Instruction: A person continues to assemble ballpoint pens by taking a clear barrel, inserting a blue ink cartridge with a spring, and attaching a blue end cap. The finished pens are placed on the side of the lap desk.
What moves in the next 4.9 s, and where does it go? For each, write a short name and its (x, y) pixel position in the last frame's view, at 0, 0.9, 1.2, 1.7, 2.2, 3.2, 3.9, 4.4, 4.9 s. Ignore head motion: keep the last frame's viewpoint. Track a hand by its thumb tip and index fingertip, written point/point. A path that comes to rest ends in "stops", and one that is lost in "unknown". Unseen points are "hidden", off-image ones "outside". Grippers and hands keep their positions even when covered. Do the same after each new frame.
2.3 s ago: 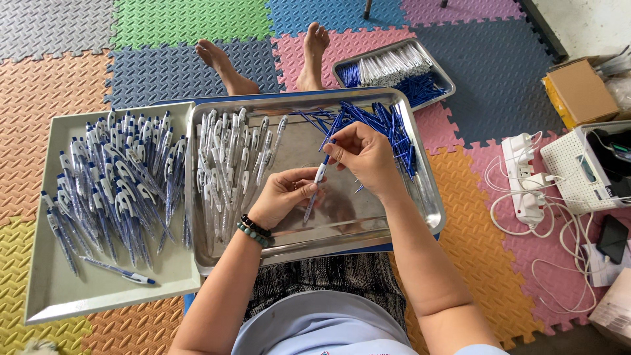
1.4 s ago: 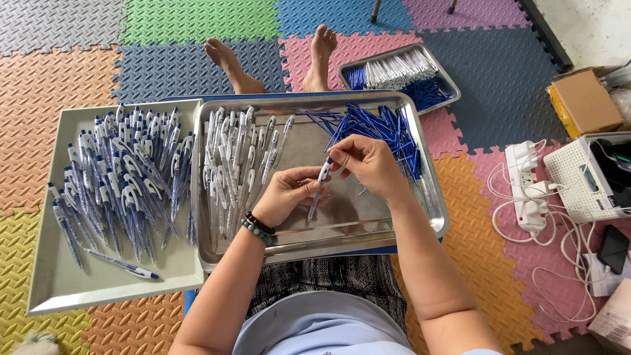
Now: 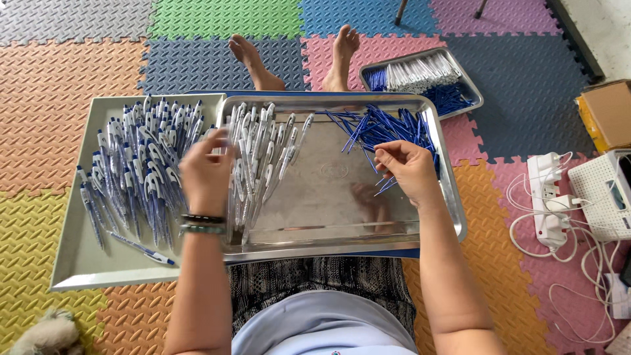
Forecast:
clear pen barrel with white clip: hidden (279, 144) (279, 143) (340, 167) (340, 170) (338, 171) (342, 178) (340, 175) (338, 173)
blue ink cartridge: hidden hidden hidden hidden hidden (381, 147) (366, 149) (341, 173) hidden
left hand: (232, 147)/(227, 130) (293, 165)/(284, 156) (279, 166)/(279, 164) (337, 181)/(340, 167) (333, 182)/(336, 170) (337, 183)/(340, 168) (337, 190)/(344, 173) (338, 186)/(343, 168) (338, 184)/(343, 169)
right hand: (375, 150)/(376, 147) (356, 151)/(358, 149) (362, 165)/(359, 156) (360, 137)/(366, 130) (354, 143)/(356, 139) (387, 141)/(387, 140) (368, 139)/(363, 147) (385, 122)/(390, 117) (385, 146)/(388, 145)

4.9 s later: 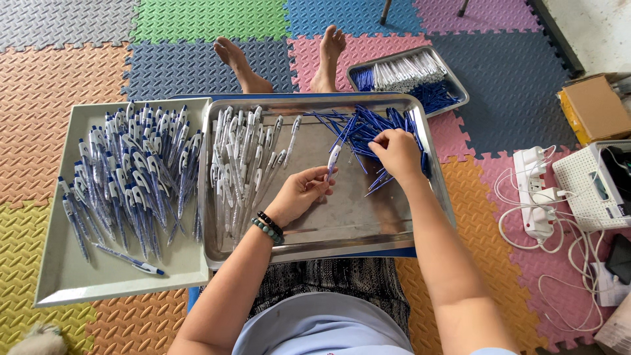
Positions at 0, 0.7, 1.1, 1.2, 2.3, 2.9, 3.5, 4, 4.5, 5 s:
clear pen barrel with white clip: (328, 173) (331, 175) (331, 175) (332, 175) (332, 176) (329, 171) (166, 164) (177, 167) stops
clear pen barrel with white clip: (291, 142) (291, 142) (291, 142) (291, 142) (291, 142) (291, 142) (291, 142) (292, 142) (319, 144) (325, 167)
left hand: (329, 184)/(333, 168) (330, 187)/(333, 171) (330, 187)/(334, 170) (330, 187)/(334, 171) (331, 188)/(335, 171) (328, 186)/(330, 169) (173, 175)/(155, 163) (290, 148)/(286, 137) (316, 154)/(317, 145) (331, 176)/(328, 165)
right hand: (374, 144)/(377, 143) (352, 129)/(363, 121) (348, 131)/(357, 123) (349, 130)/(357, 123) (343, 140)/(350, 143) (350, 134)/(353, 132) (359, 152)/(357, 149) (350, 163)/(353, 160) (356, 149)/(354, 143) (342, 138)/(346, 135)

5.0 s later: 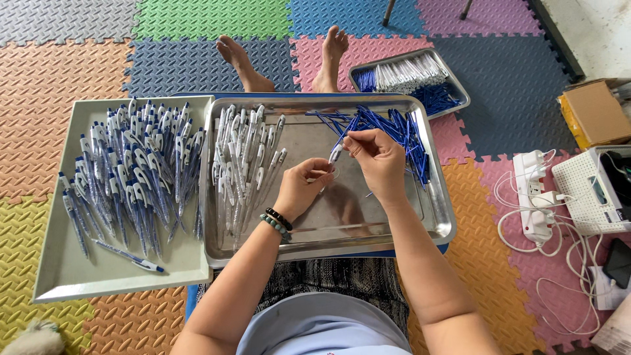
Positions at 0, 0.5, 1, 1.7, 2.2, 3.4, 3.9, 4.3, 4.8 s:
blue ink cartridge: hidden hidden hidden (376, 136) (364, 132) (330, 166) hidden hidden hidden
right hand: (345, 139)/(349, 136) (358, 135)/(359, 132) (371, 171)/(372, 175) (407, 119)/(410, 121) (391, 108)/(396, 105) (390, 144)/(388, 140) (378, 147)/(380, 144) (359, 142)/(361, 137) (355, 146)/(361, 147)

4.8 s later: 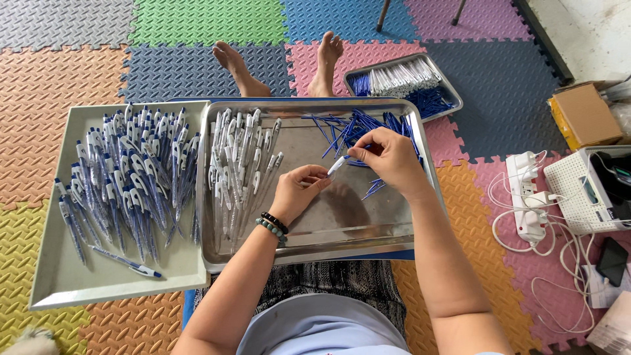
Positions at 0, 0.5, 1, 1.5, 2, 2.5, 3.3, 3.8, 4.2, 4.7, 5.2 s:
clear pen barrel with white clip: (324, 177) (327, 175) (326, 175) (325, 177) (325, 174) (326, 173) (325, 173) (325, 175) (325, 176) (326, 174) (178, 153)
blue pen end cap: (350, 155) (345, 148) (339, 150) (336, 148) (340, 145) (342, 144) (339, 146) (342, 149) (343, 150) (343, 146) hidden
left hand: (329, 181)/(325, 173) (331, 182)/(327, 173) (331, 181)/(329, 173) (331, 180)/(328, 172) (330, 180)/(327, 171) (331, 181)/(329, 172) (331, 181)/(329, 171) (330, 180)/(328, 172) (329, 181)/(327, 172) (330, 181)/(327, 171) (186, 157)/(178, 150)
right hand: (349, 149)/(356, 150) (347, 137)/(349, 130) (338, 141)/(337, 133) (330, 147)/(334, 138) (340, 137)/(341, 136) (345, 133)/(344, 132) (339, 144)/(340, 142) (339, 149)/(341, 147) (340, 149)/(343, 149) (343, 146)/(343, 141) (386, 165)/(385, 162)

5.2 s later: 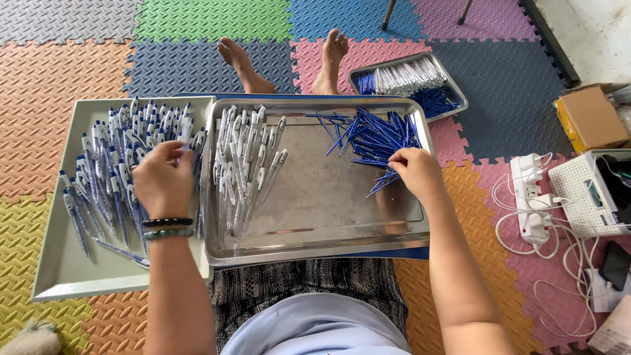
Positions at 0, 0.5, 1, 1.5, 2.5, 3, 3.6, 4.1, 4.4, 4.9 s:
clear pen barrel with white clip: (183, 148) (174, 163) (174, 169) stops
clear pen barrel with white clip: hidden hidden hidden (213, 165) (321, 177) (320, 173) (317, 169) (317, 169) (322, 175) (323, 180)
blue ink cartridge: hidden hidden hidden hidden hidden hidden hidden (384, 175) (378, 148) (358, 147)
left hand: (190, 153)/(182, 146) (184, 164)/(174, 156) (244, 169)/(234, 169) (237, 177)/(231, 172) (320, 183)/(323, 170) (319, 181)/(320, 167) (319, 185)/(319, 167) (318, 185)/(319, 167) (321, 187)/(323, 171) (323, 190)/(328, 175)
right hand: (391, 164)/(390, 161) (388, 175)/(387, 172) (374, 164)/(376, 161) (372, 165)/(373, 162) (339, 148)/(343, 143) (368, 144)/(370, 142) (392, 167)/(391, 165) (388, 165)/(388, 165) (407, 127)/(399, 134) (373, 125)/(372, 130)

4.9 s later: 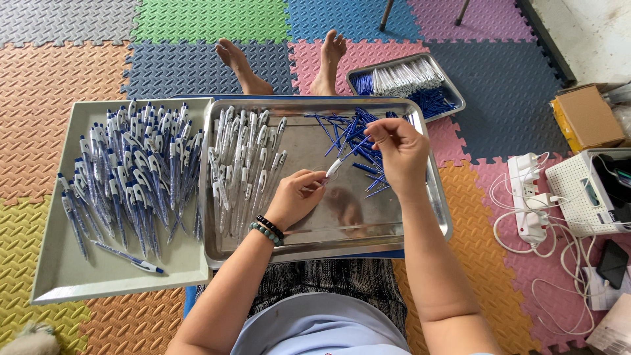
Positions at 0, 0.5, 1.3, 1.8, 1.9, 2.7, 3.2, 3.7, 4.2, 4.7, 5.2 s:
clear pen barrel with white clip: (322, 180) (323, 179) (321, 176) (322, 178) (322, 178) (323, 176) (321, 173) (322, 176) (323, 177) (273, 152) hidden
blue ink cartridge: (357, 147) (324, 177) hidden hidden hidden hidden hidden hidden hidden hidden hidden
blue pen end cap: hidden hidden (355, 164) (348, 146) (344, 146) (338, 149) (334, 147) (337, 149) (339, 150) hidden hidden
left hand: (322, 190)/(327, 175) (322, 189)/(326, 172) (320, 189)/(322, 171) (321, 190)/(324, 172) (321, 189)/(325, 173) (322, 188)/(326, 172) (321, 182)/(325, 168) (321, 184)/(325, 171) (322, 184)/(327, 171) (276, 168)/(275, 150) (182, 165)/(167, 155)
right hand: (372, 126)/(371, 131) (359, 138)/(358, 136) (354, 168)/(354, 162) (352, 137)/(357, 126) (349, 134)/(355, 126) (339, 142)/(340, 133) (337, 146)/(334, 142) (336, 148)/(337, 147) (337, 146)/(339, 148) (358, 141)/(358, 134) (379, 152)/(380, 149)

